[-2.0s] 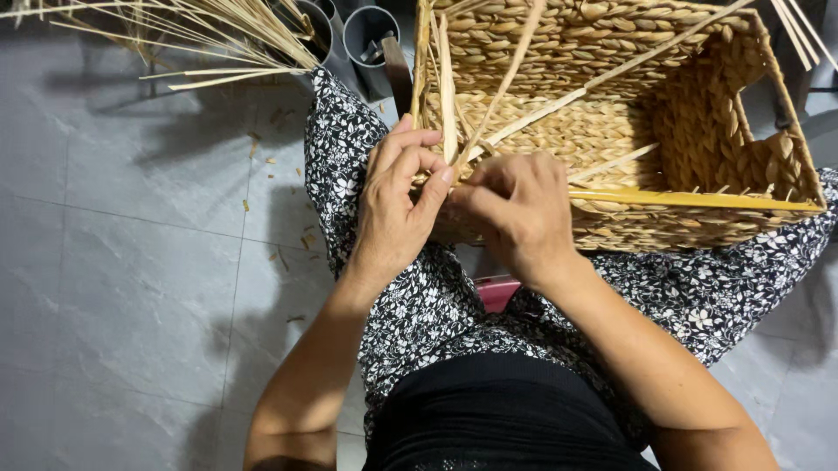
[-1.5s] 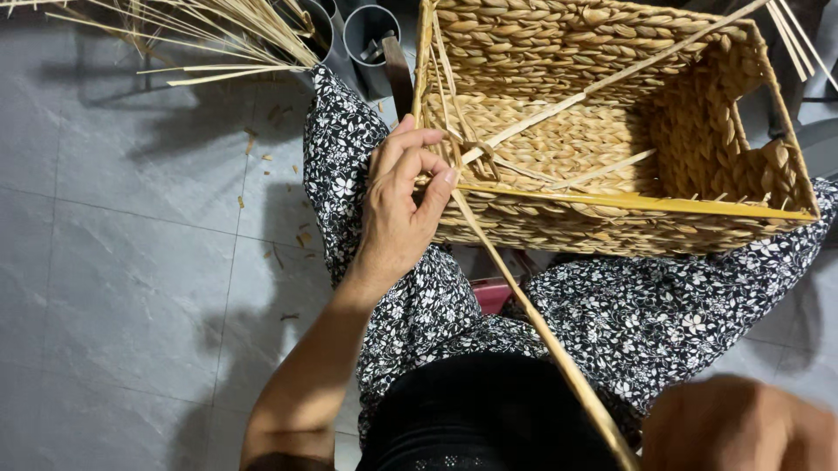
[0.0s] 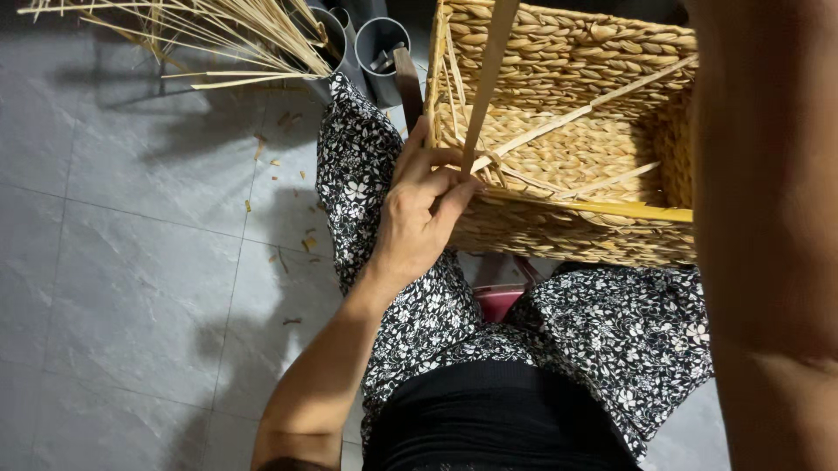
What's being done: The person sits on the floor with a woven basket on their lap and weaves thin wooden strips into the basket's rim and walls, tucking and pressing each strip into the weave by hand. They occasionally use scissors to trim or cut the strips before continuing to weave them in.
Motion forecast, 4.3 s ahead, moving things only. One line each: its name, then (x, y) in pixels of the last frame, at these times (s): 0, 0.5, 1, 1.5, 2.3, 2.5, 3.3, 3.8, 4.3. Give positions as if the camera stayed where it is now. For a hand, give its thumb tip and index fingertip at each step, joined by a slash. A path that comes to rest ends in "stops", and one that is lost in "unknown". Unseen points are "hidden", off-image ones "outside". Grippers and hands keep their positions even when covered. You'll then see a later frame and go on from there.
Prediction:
long flat tan weaving strip: (492, 59) (543, 76) (583, 66) (606, 74) (619, 83) (624, 85) (627, 86) (627, 87) (521, 52)
left hand: (470, 183)/(469, 184) (468, 195)/(460, 195) (471, 201)/(457, 191) (466, 201)/(457, 190) (466, 203)/(458, 189) (466, 203)/(459, 189) (468, 202)/(462, 187) (466, 203)/(458, 187) (468, 184)/(460, 185)
right hand: (723, 18)/(676, 45) outside/(611, 6) outside/(557, 18) (557, 11)/(535, 50) (510, 108)/(497, 106) (511, 109)/(497, 111) (500, 134)/(492, 133) (494, 143)/(486, 142) (529, 161)/(534, 144)

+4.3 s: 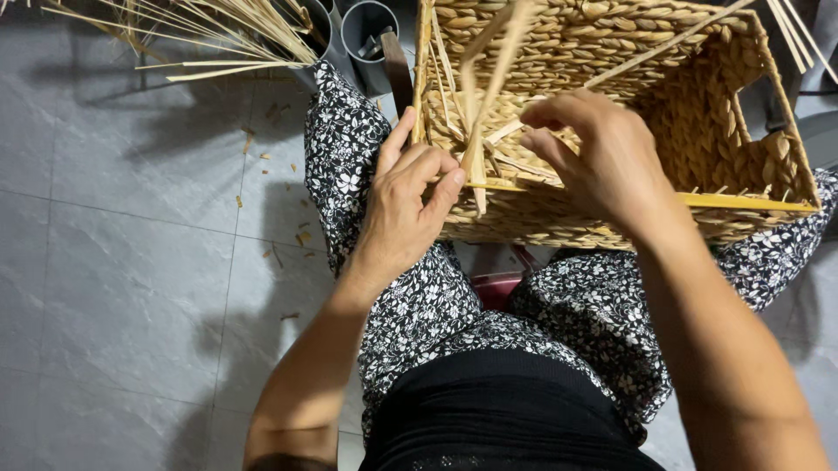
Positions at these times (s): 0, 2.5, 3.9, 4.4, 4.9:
long flat tan weaving strip: (512, 33) (604, 76) (576, 68) (570, 68) (539, 46)
left hand: (462, 172)/(454, 173) (473, 190)/(461, 180) (463, 188)/(458, 175) (458, 187)/(456, 168) (474, 177)/(463, 172)
right hand: (523, 146)/(528, 128) outside/(595, 7) (511, 81)/(504, 89) (496, 104)/(485, 113) (508, 191)/(510, 170)

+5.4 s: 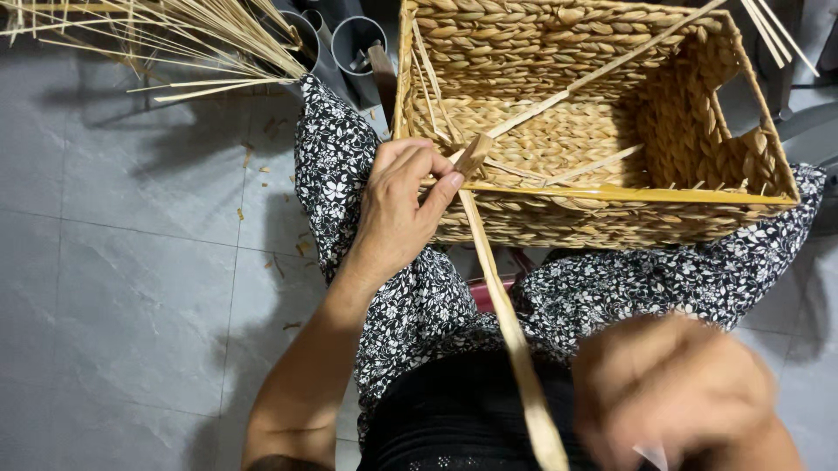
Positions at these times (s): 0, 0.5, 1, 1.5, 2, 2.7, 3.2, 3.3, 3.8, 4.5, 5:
long flat tan weaving strip: (515, 340) (577, 287) (513, 312) (542, 310) (538, 308) (481, 54) (504, 51) (519, 59) (532, 74) (522, 75) (514, 77)
left hand: (458, 179)/(444, 174) (460, 177)/(453, 170) (457, 184)/(469, 181) (469, 172)/(476, 179) (475, 167)/(466, 174) (471, 189)/(465, 184) (470, 174)/(457, 186) (469, 173)/(464, 182) (472, 197)/(460, 184) (468, 195)/(455, 178) (469, 197)/(457, 177)
right hand: (602, 392)/(580, 406) (686, 363)/(616, 330) (567, 459)/(570, 443) (651, 470)/(663, 447) outside/(646, 456) outside/(587, 5) outside outside/(531, 6) (556, 15)/(528, 48) (539, 19)/(514, 55) (527, 17)/(503, 50)

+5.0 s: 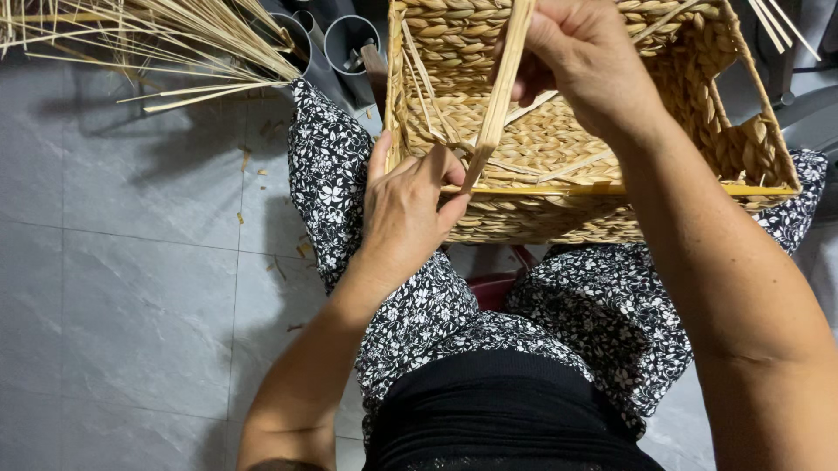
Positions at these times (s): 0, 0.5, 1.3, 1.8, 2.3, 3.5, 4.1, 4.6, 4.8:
long flat tan weaving strip: (507, 72) (505, 72) (496, 93) (524, 336) (582, 305) (646, 272) (630, 343) (610, 396) (506, 297)
left hand: (466, 194)/(453, 175) (468, 192)/(454, 178) (464, 180)/(453, 186) (469, 174)/(455, 175) (468, 180)/(464, 178) (564, 322)/(559, 298) (594, 352)/(606, 356) (594, 407)/(621, 393) (621, 413)/(633, 410)
right hand: (519, 10)/(495, 45) (519, 15)/(491, 45) (502, 200)/(493, 187) (570, 348)/(541, 334) (703, 396)/(643, 370) (819, 203)/(805, 191) outside (550, 234)/(535, 205) (547, 216)/(531, 180)

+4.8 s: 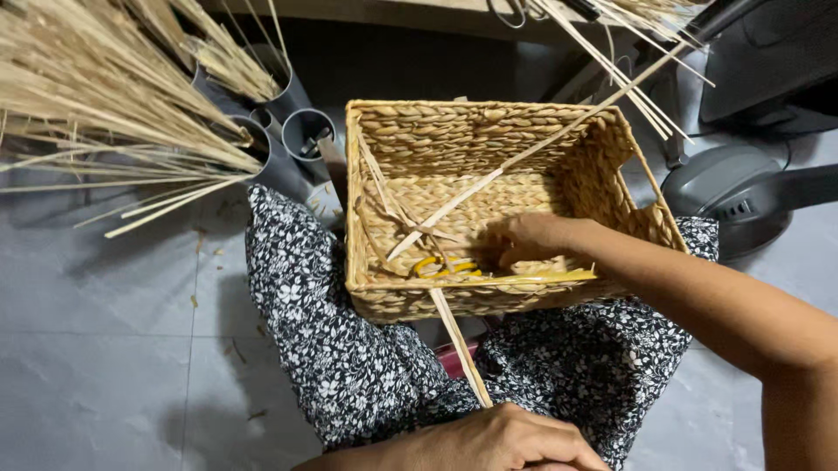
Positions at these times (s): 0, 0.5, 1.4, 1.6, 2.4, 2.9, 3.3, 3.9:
long flat tan weaving strip: (469, 369) (467, 373) (582, 403) (560, 362) (499, 342) (469, 312) (502, 322) (517, 345)
yellow-handled scissors: (461, 267) (463, 268) (469, 262) (486, 238) (590, 379) (538, 332) (619, 319) (596, 319)
left hand: outside outside/(596, 467) (561, 422)/(583, 422) (548, 387)/(564, 389) (538, 371)/(540, 354) (512, 331)/(518, 315) (504, 358)/(531, 382) (523, 353)/(511, 346)
right hand: (500, 278)/(482, 244) (493, 290)/(476, 267) (494, 269)/(490, 261) (514, 222)/(507, 218) (573, 279)/(574, 293) (516, 375)/(551, 303) (561, 342)/(572, 277) (538, 340)/(560, 277)

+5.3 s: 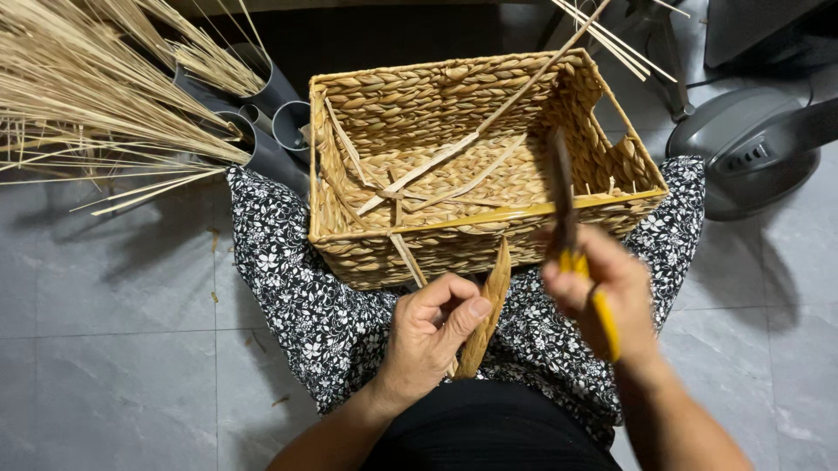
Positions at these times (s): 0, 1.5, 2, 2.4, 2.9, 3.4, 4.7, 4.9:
woven rectangular basket: (478, 171) (478, 171) (479, 158) (472, 159) (472, 153) (464, 152) (478, 153) (478, 153)
long flat tan weaving strip: (484, 317) (560, 296) (504, 224) (469, 180) (434, 136) (569, 242) (438, 330) (446, 339)
yellow-handled scissors: (572, 259) (476, 182) stops
left hand: (484, 304)/(487, 313) (503, 301)/(528, 275) (413, 221)/(404, 217) (406, 216)/(395, 219) (393, 237)/(391, 224) (394, 239)/(391, 230) (388, 225)/(396, 221) (390, 218)/(400, 214)
right hand: (548, 278)/(540, 239) (683, 324)/(643, 297) unknown

